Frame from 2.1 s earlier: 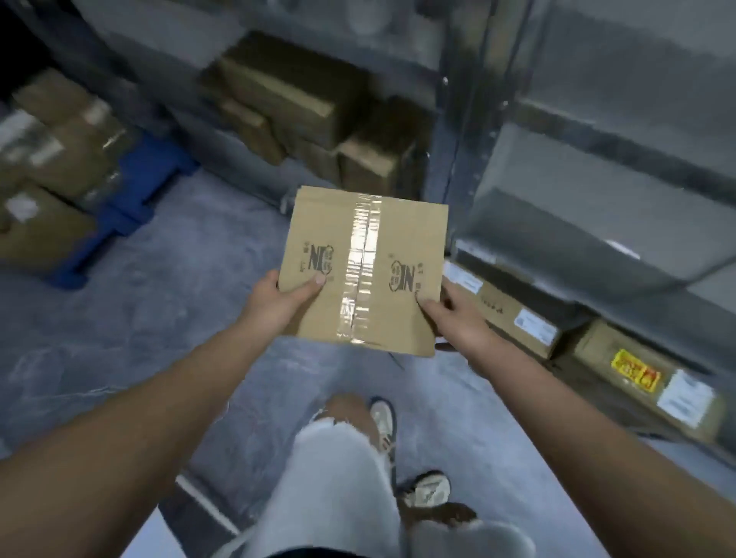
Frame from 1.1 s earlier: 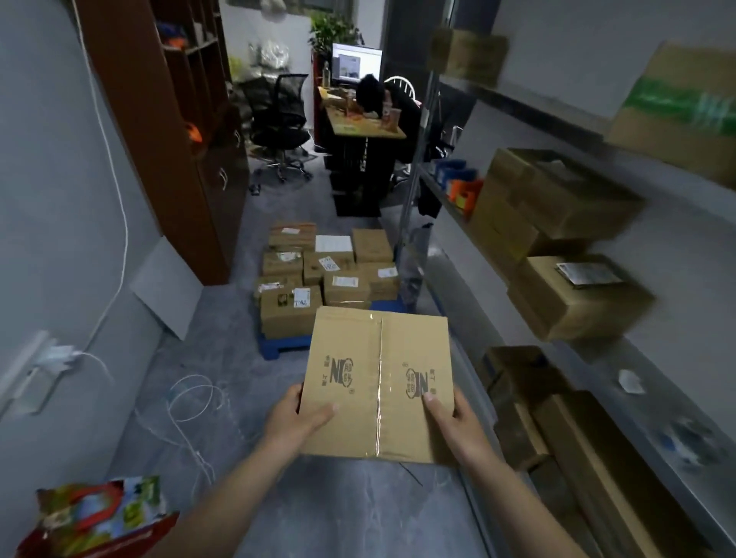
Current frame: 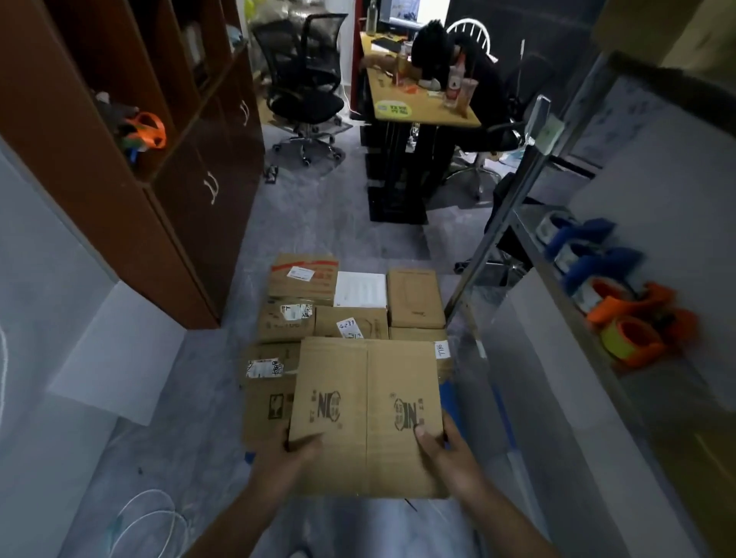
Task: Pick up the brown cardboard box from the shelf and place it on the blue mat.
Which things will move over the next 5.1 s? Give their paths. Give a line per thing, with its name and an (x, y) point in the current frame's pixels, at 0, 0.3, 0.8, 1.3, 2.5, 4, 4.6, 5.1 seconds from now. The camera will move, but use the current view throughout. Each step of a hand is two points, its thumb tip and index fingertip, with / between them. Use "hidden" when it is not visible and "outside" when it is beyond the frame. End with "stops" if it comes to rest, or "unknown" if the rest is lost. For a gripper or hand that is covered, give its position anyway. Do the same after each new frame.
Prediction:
small taped cardboard box with NJ logos: (367, 416) (379, 351) (375, 255) (368, 265) (365, 271) (353, 245) hidden hidden
left hand: (325, 439)/(308, 426) (353, 348)/(342, 341) (352, 253)/(347, 248) (342, 270)/(342, 261) (343, 284)/(340, 277) (435, 203)/(444, 152) outside unknown
right hand: (416, 427)/(425, 406) (423, 347)/(429, 336) (406, 258)/(409, 255) (396, 275)/(395, 265) (388, 283)/(385, 276) (444, 210)/(481, 179) outside unknown

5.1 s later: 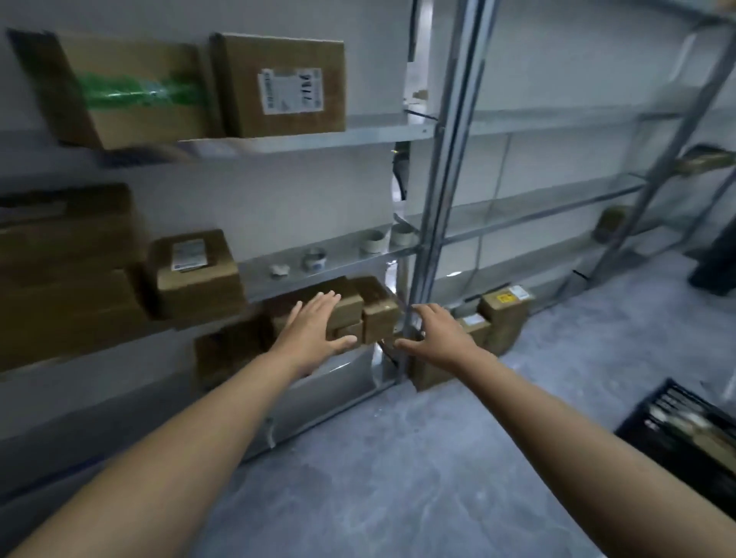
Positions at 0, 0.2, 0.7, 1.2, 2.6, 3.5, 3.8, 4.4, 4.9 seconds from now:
flat China Telecom cardboard box: (443, 359) (443, 359) (443, 359) (443, 359) (451, 352) (444, 375) (452, 387) (483, 387) (500, 361)
left hand: (357, 334)/(339, 290) (437, 327)/(423, 284) (488, 270)/(483, 242) (518, 248)/(510, 226) (463, 306)/(454, 306) (442, 335)/(424, 348) (444, 341)/(432, 354) (482, 333)/(481, 347) (519, 327)/(525, 337)
right hand: (394, 341)/(413, 306) (480, 331)/(501, 303) (499, 268)/(520, 252) (539, 254)/(557, 242) (496, 300)/(495, 298) (472, 319)/(488, 320) (478, 326)/(494, 334) (533, 310)/(544, 314) (575, 290)/(586, 290)

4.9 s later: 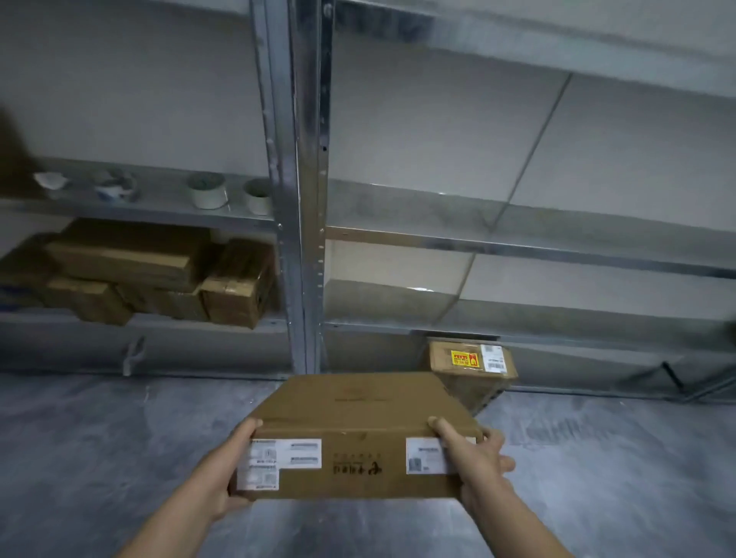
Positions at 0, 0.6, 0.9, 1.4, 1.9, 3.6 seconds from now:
flat China Telecom cardboard box: (362, 435) (448, 337) (532, 264) (554, 242) (522, 226) (562, 260)
left hand: (263, 424)/(269, 445) (287, 431)/(276, 397) (350, 420)/(310, 341) (407, 306)/(318, 239) (347, 335)/(251, 239) (425, 191)/(401, 195)
right hand: (430, 418)/(474, 428) (625, 401)/(581, 404) outside/(645, 363) (715, 418)/(671, 334) outside/(678, 287) outside

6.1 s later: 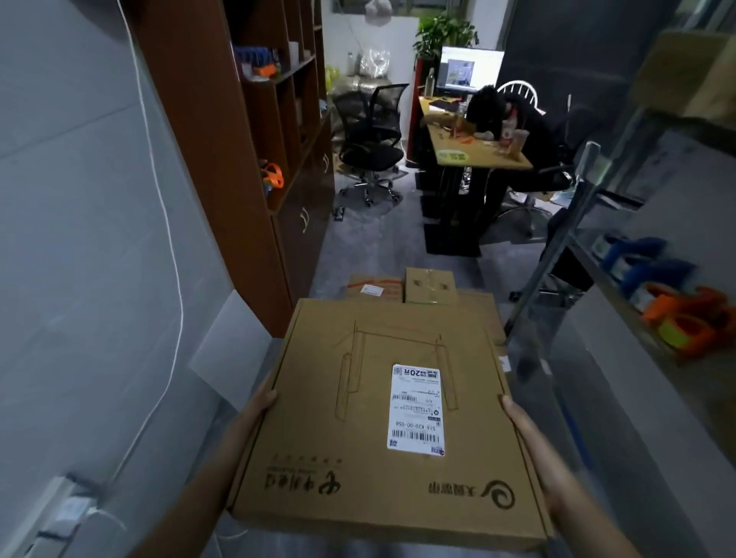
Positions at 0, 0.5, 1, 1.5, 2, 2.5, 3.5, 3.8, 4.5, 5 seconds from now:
flat China Telecom cardboard box: hidden hidden (376, 254) (386, 278) (385, 282) (380, 284) (400, 282) (392, 282) (345, 285) (368, 291)

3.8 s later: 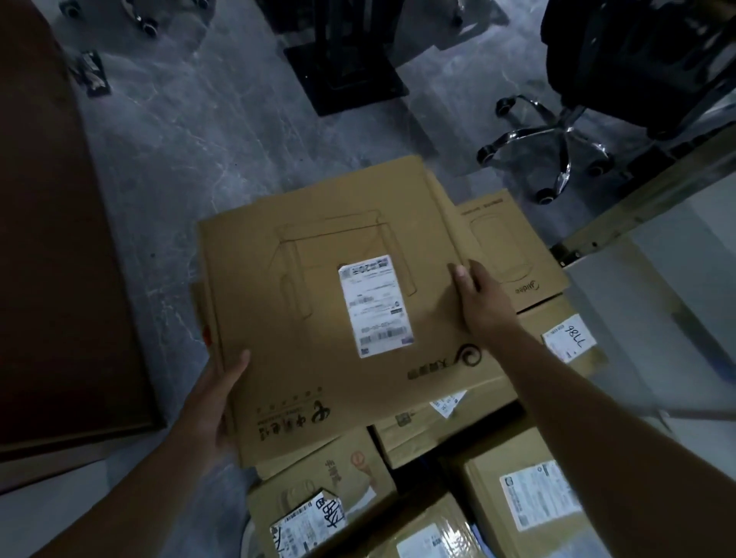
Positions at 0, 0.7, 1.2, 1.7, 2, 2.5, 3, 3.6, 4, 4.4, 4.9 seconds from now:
flat China Telecom cardboard box: (343, 308) (202, 382) (280, 345) (277, 345) (297, 347) stops
left hand: (252, 355)/(249, 344) (90, 431)/(97, 415) (194, 401)/(184, 380) (186, 391)/(168, 381) (167, 376)/(141, 354) unknown
right hand: (459, 265)/(467, 260) (326, 328)/(338, 306) (390, 316)/(401, 302) (372, 316)/(402, 301) (363, 308)/(374, 285) unknown

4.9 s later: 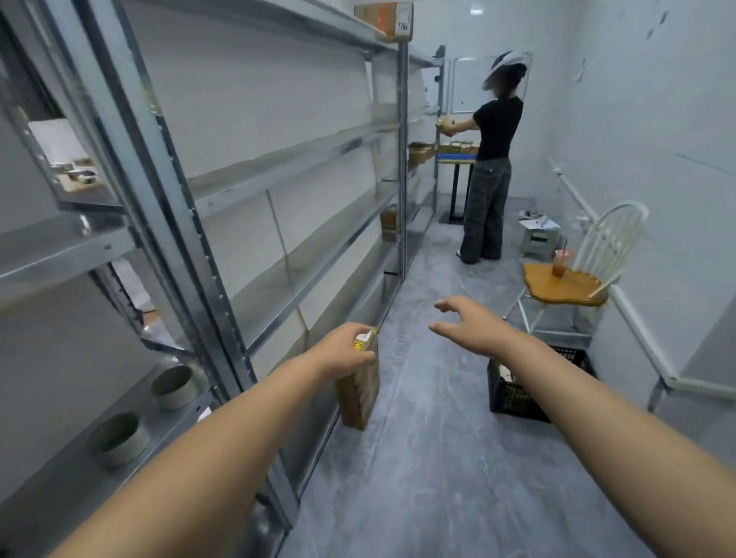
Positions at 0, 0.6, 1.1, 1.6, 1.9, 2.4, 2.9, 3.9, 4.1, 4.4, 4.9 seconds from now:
cardboard box with yellow fragile sticker: (359, 383) (359, 383) (359, 383) (355, 366) (355, 375) (375, 383) (404, 428) outside outside hidden hidden
left hand: (373, 356)/(369, 327) (380, 299)/(368, 292) (375, 284)/(363, 288) (344, 346)/(326, 356) (330, 358)/(327, 370) (355, 374)/(365, 375) (409, 418)/(405, 423) outside outside unknown
right hand: (429, 324)/(436, 305) (402, 270)/(403, 267) (377, 275)/(377, 275) (360, 317)/(363, 315) (353, 322)/(363, 331) (367, 332)/(374, 337) (396, 349)/(403, 356) outside outside outside unknown

